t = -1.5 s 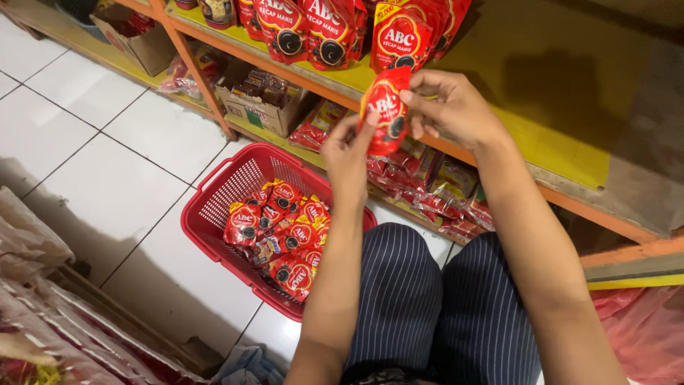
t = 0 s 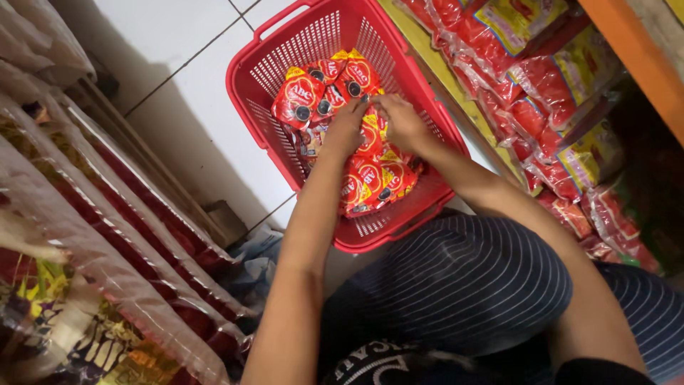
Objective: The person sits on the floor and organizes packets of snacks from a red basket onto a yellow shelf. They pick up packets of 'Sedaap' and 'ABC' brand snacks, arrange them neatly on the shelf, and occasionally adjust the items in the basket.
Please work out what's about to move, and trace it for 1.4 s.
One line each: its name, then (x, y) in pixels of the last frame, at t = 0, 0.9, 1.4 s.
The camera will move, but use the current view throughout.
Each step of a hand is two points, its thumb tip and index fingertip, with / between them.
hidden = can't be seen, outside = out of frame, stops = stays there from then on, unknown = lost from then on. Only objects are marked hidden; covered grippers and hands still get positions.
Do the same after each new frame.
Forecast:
bunch of red ABC sweet soy sauce pouches: (371, 133) (383, 133) (390, 127)
left hand: (362, 136)/(368, 103) (385, 176)/(387, 149) (392, 110)/(395, 88)
right hand: (380, 107)/(367, 95) (412, 79)/(394, 72) (441, 45)/(430, 30)

